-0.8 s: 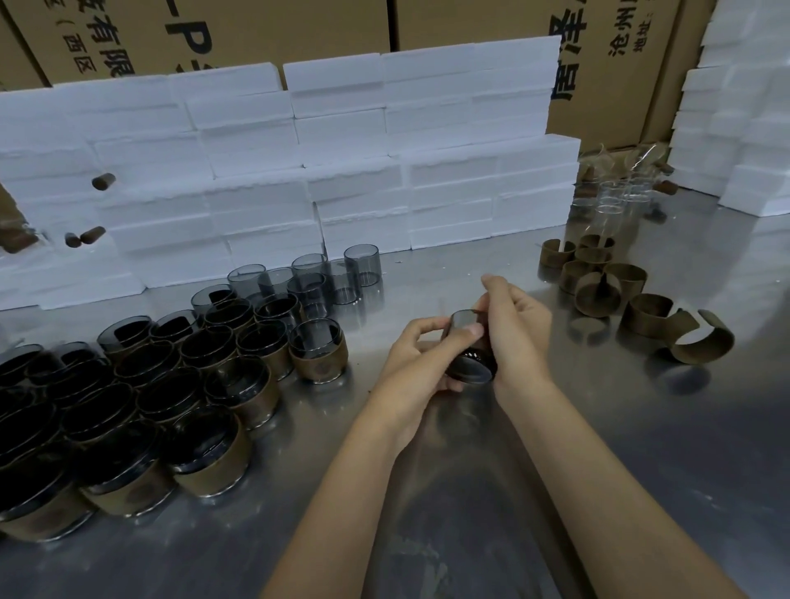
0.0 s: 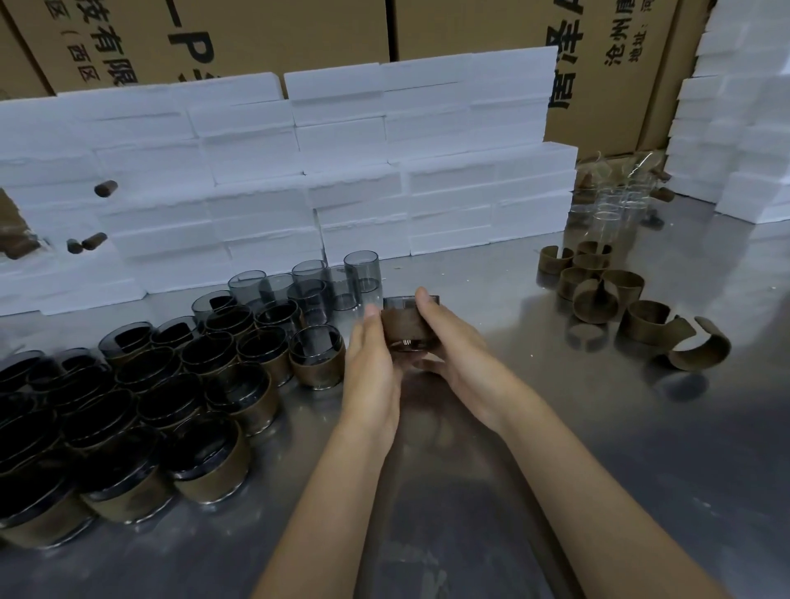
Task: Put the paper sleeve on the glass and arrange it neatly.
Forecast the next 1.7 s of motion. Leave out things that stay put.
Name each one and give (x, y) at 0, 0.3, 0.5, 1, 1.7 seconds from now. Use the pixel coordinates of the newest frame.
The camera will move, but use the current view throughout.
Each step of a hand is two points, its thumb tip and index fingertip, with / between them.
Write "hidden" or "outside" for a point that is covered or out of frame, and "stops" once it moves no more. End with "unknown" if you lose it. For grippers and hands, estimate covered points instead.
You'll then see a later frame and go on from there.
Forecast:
smoky glass with brown paper sleeve: (410, 322) (407, 322) (391, 325) (390, 351) (370, 352)
left hand: (371, 307)/(404, 309) (376, 296)/(403, 309) (354, 300)/(394, 313) (395, 317)/(391, 323) (382, 325)/(373, 320)
right hand: (414, 291)/(387, 311) (409, 296)/(388, 307) (412, 320)/(386, 319) (408, 359)/(388, 339) (397, 350)/(389, 333)

